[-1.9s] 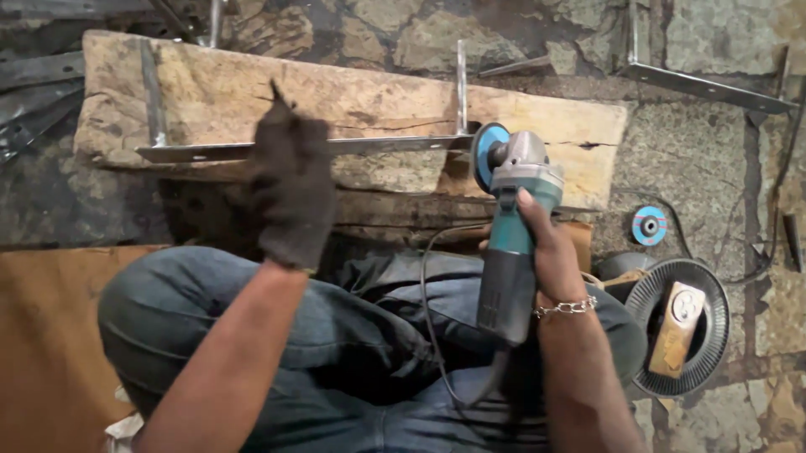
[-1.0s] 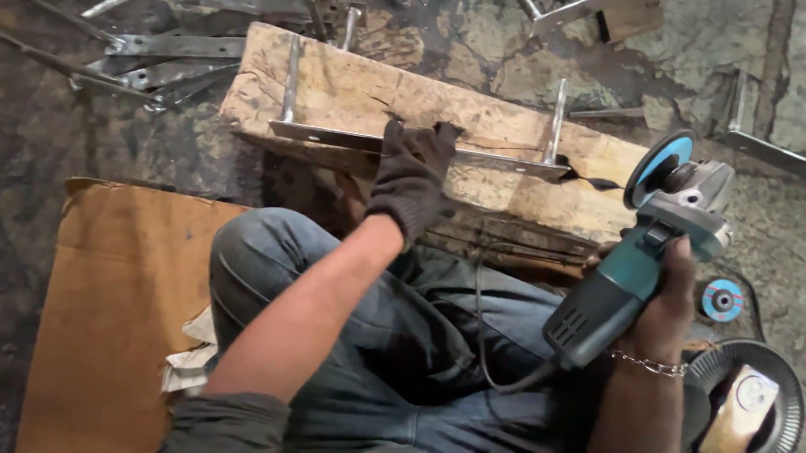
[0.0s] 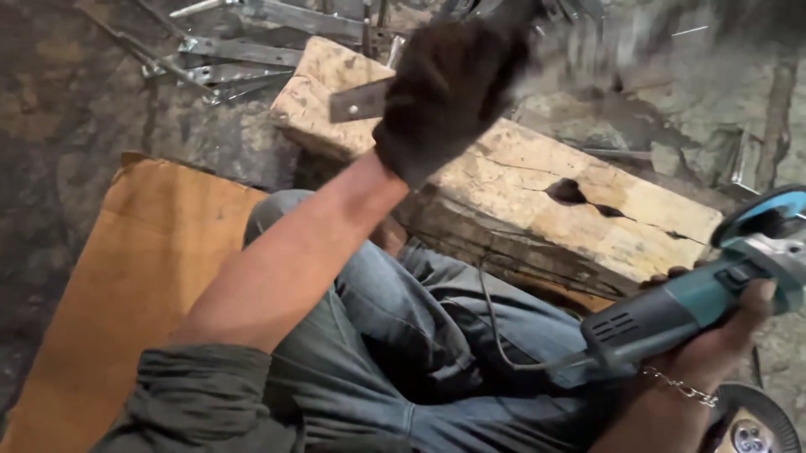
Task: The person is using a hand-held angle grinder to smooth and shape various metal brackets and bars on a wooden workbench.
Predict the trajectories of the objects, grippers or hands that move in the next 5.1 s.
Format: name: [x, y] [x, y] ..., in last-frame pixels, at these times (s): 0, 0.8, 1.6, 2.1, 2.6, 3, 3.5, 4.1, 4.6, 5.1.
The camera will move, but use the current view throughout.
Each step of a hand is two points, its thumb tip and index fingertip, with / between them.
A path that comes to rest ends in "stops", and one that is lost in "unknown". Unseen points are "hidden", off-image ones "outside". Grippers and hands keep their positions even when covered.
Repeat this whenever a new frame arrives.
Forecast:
teal angle grinder with blue disc: [708, 292] [574, 238] [506, 207] [492, 217] [568, 246] [624, 271] [648, 286] [642, 270] stops
flat steel bracket with two pins: [441, 78] [518, 40] hidden hidden hidden [471, 58] [467, 106] [470, 96] [479, 114] [491, 121]
left hand: [517, 72]/[512, 11] [532, 44]/[532, 3] unknown
right hand: [762, 295]/[703, 273] [588, 227]/[574, 227] [485, 200]/[498, 203] [475, 224]/[505, 213] [549, 252]/[558, 249] [649, 268]/[604, 257] [684, 280]/[643, 262] [671, 266]/[636, 253] [677, 269]/[643, 256] [673, 271]/[634, 254]

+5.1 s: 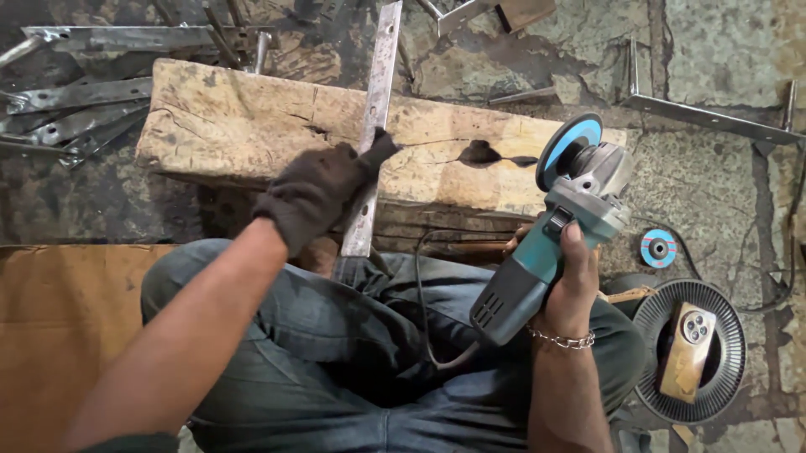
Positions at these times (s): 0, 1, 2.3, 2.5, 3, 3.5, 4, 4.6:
teal angle grinder with blue disc: [554, 237] [469, 250] [475, 256] [473, 250] [447, 269] [462, 247] [530, 292] [743, 386]
flat steel bracket with two pins: [374, 128] [349, 120] [352, 108] [347, 109] [346, 103] [349, 106] [309, 98] [331, 3]
left hand: [359, 174]/[392, 135] [361, 118]/[361, 84] [367, 119]/[358, 71] [366, 125]/[355, 73] [364, 123]/[356, 72] [361, 112]/[362, 74] [309, 73]/[309, 61] outside
right hand: [574, 227]/[542, 218] [448, 283]/[467, 249] [446, 298]/[477, 260] [450, 280]/[478, 256] [436, 311]/[469, 252] [438, 287]/[465, 244] [492, 348]/[519, 293] [688, 439]/[675, 343]

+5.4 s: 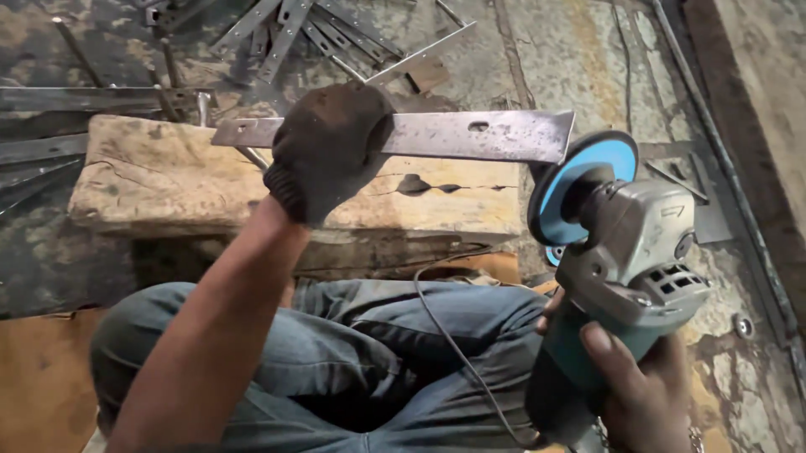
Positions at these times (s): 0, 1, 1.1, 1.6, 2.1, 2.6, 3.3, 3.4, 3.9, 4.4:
teal angle grinder with blue disc: [612, 292] [507, 245] [513, 239] [573, 288] [571, 261] [494, 253] [571, 237] [564, 237] [487, 242] [583, 250]
flat steel bracket with two pins: [378, 133] [374, 120] [371, 112] [352, 117] [352, 118] [342, 109] [345, 113] [348, 111] [346, 116] [352, 119]
left hand: [388, 128]/[380, 122] [368, 121]/[359, 111] [363, 119]/[354, 108] [346, 117]/[341, 100] [337, 116]/[334, 97] [331, 111]/[323, 92] [332, 107]/[326, 92] [334, 108]/[327, 93] [332, 111]/[329, 98] [335, 107]/[333, 101]
right hand: [590, 335]/[583, 282] [485, 298]/[557, 236] [487, 287]/[563, 233] [518, 352]/[568, 280] [533, 312]/[545, 264] [482, 317]/[546, 241] [541, 287]/[540, 242] [528, 291]/[534, 245] [471, 301]/[537, 233] [548, 314]/[551, 248]

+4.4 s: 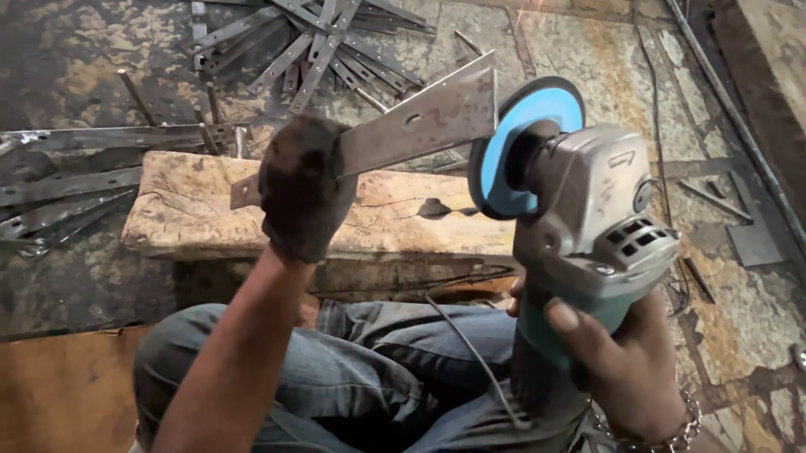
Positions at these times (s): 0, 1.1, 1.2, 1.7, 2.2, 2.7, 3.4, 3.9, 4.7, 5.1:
teal angle grinder with blue disc: [582, 252] [496, 270] [530, 283] [576, 237] [481, 249] [548, 240] [573, 263] [557, 251] [535, 242] [544, 232]
flat steel bracket with two pins: [358, 148] [347, 150] [353, 148] [352, 150] [353, 150] [264, 107] [192, 184] [252, 370] [251, 332] [281, 350]
left hand: [342, 140]/[340, 135] [339, 148]/[332, 135] [336, 143]/[331, 137] [336, 141]/[336, 136] [338, 144]/[338, 142] [272, 125]/[261, 131] [197, 190]/[227, 197] [282, 332]/[280, 369] [198, 363]/[264, 313] [314, 306]/[308, 281]
right hand: [550, 316]/[553, 252] [488, 330]/[534, 254] [501, 346]/[546, 269] [559, 292]/[541, 243] [479, 310]/[533, 236] [492, 293]/[536, 257] [570, 271]/[574, 245] [552, 259]/[555, 232] [534, 249]/[538, 227] [541, 240]/[547, 220]

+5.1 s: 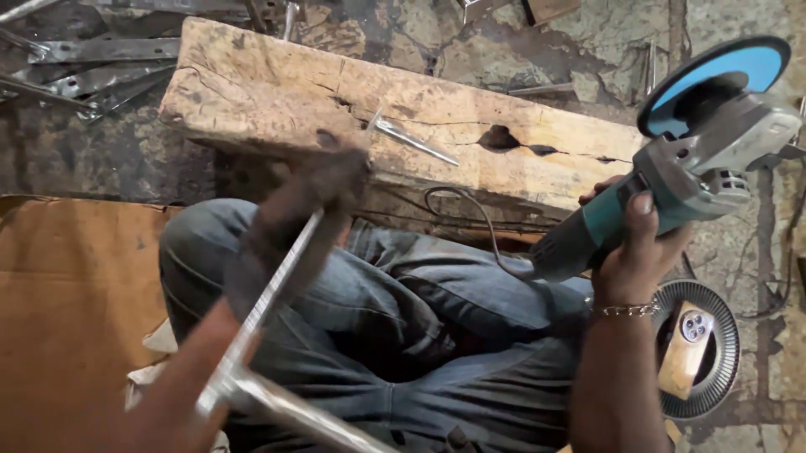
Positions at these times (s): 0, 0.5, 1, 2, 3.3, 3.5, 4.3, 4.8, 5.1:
teal angle grinder with blue disc: [650, 186] [500, 137] [474, 164] [456, 161] [448, 175] [465, 176] [470, 164] [448, 178] [456, 180]
flat steel bracket with two pins: [306, 237] [363, 241] [371, 231] [376, 242] [376, 236] [377, 241] [387, 236] [444, 69] [257, 92]
left hand: [350, 199]/[348, 170] [393, 252]/[395, 221] [401, 259]/[406, 234] [395, 257]/[414, 230] [400, 265]/[414, 232] [398, 261]/[413, 236] [404, 227]/[428, 202] [426, 101]/[424, 81] [342, 89]/[357, 65]
right hand: [645, 195]/[658, 172] [480, 156]/[501, 127] [453, 147]/[461, 164] [426, 168]/[451, 155] [436, 195]/[466, 169] [446, 194]/[471, 176] [443, 156]/[451, 161] [448, 199]/[446, 180] [435, 182]/[448, 180]

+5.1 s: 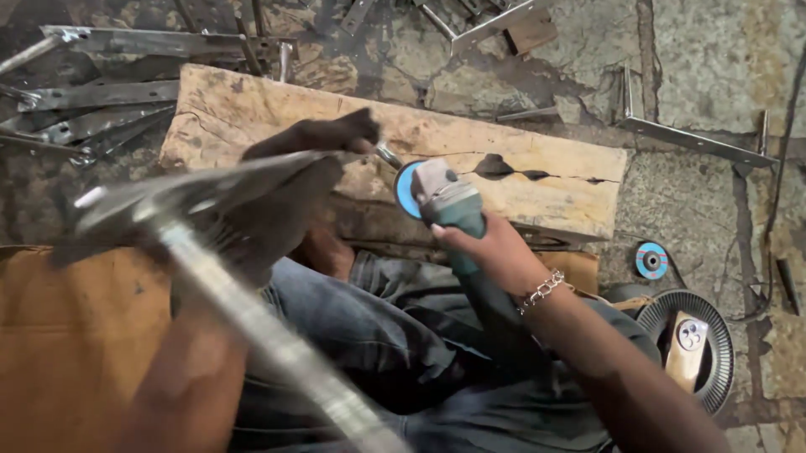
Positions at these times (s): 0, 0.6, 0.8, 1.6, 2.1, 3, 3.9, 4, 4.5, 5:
teal angle grinder with blue disc: [458, 232] [441, 219] [436, 217] [431, 232] [427, 242] [428, 217] [626, 288] [633, 293] [622, 279] [610, 269]
flat steel bracket with two pins: [258, 176] [235, 194] [232, 200] [362, 108] [374, 95] [517, 16] [271, 88] [273, 110] [352, 176] [358, 180]
left hand: [343, 166]/[357, 141] [275, 165]/[243, 143] [277, 165]/[255, 147] [382, 94]/[370, 49] [412, 73]/[395, 19] [504, 35]/[498, 17] [308, 66]/[305, 57] [299, 85]/[298, 81] [347, 156]/[366, 165] [354, 160]/[371, 168]
right hand: [437, 237]/[450, 229] [432, 194]/[431, 214] [432, 191]/[429, 211] [400, 221]/[433, 207] [414, 233]/[425, 227] [400, 235]/[443, 217] [694, 301]/[613, 268] [696, 307]/[615, 266] [678, 296]/[606, 258] [663, 290]/[596, 253]

